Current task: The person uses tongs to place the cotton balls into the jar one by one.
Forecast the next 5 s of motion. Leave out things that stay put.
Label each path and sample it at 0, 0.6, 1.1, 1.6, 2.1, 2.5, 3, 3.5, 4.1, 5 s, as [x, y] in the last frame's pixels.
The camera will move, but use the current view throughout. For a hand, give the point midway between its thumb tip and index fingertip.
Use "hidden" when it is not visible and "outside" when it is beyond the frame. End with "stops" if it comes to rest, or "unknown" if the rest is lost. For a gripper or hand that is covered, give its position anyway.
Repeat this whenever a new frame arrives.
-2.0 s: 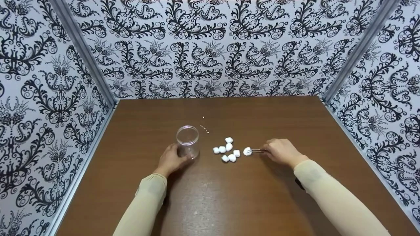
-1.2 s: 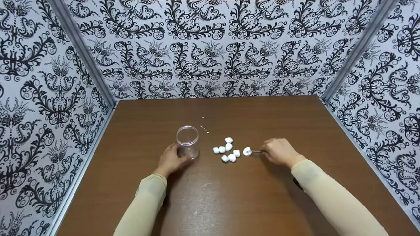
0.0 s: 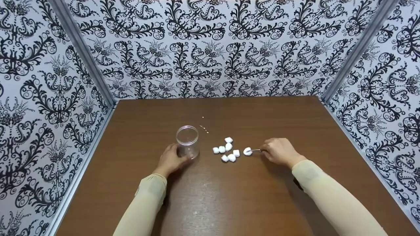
metal tweezers: [259, 151] [257, 146] [245, 137] [223, 128] [205, 128] [202, 131] [206, 130] [243, 140] [249, 150] [247, 151]
white cotton ball: [247, 151] [246, 148] [234, 139] [211, 130] [193, 131] [191, 135] [183, 152] stops
right hand: [264, 153] [262, 149] [250, 139] [228, 130] [211, 130] [207, 132] [213, 132] [248, 143] [256, 153] [253, 153]

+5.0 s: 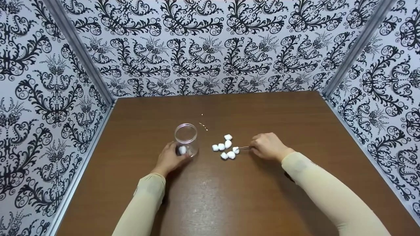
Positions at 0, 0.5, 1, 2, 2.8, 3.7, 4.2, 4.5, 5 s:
metal tweezers: [247, 148] [251, 144] [244, 134] [202, 126] [215, 128] [251, 147] [246, 151] [245, 152] [243, 152]
white cotton ball: [236, 150] [240, 146] [232, 137] [191, 130] [190, 149] stops
right hand: [252, 150] [257, 146] [251, 136] [209, 128] [220, 130] [256, 150] [251, 153] stops

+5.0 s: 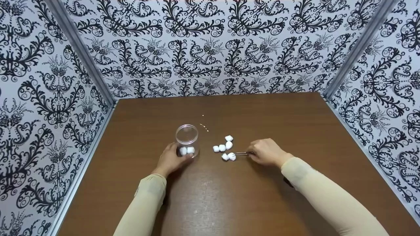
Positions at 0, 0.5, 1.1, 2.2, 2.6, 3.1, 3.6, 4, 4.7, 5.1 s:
metal tweezers: [244, 153] [244, 153] [245, 154] [245, 154] [245, 154] [246, 151] [248, 146] [243, 141] [227, 131] [217, 124]
white cotton ball: [232, 157] [232, 157] [232, 156] [232, 156] [232, 156] [233, 155] [234, 150] [229, 145] [213, 136] [203, 129]
right hand: [250, 156] [250, 156] [250, 156] [251, 156] [251, 156] [251, 154] [252, 148] [249, 142] [233, 134] [224, 127]

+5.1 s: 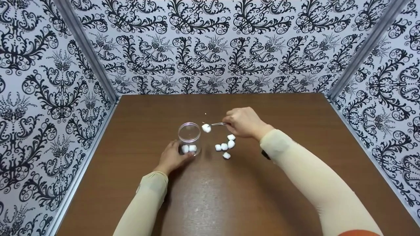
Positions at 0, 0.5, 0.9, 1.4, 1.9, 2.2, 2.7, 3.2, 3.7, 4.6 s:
metal tweezers: [220, 123] [211, 123] [207, 127] [210, 128] [234, 132] [242, 143] [242, 151] [239, 153] [238, 154] [242, 148]
white cotton ball: [206, 128] [196, 127] [193, 132] [197, 142] stops
right hand: [227, 126] [217, 125] [213, 128] [216, 129] [238, 135] [248, 145] [248, 154] [245, 156] [245, 156] [249, 151]

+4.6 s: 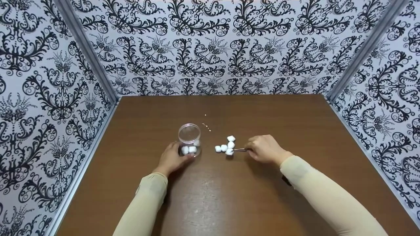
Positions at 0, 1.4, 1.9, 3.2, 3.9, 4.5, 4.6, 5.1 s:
metal tweezers: [242, 149] [223, 126] [208, 127] [213, 129] [240, 135] [246, 141] [245, 142] [242, 144]
white cotton ball: [230, 152] [209, 128] [195, 129] [198, 148] stops
right hand: [249, 152] [230, 128] [214, 129] [218, 131] [245, 137] [252, 144] [252, 144] [248, 147]

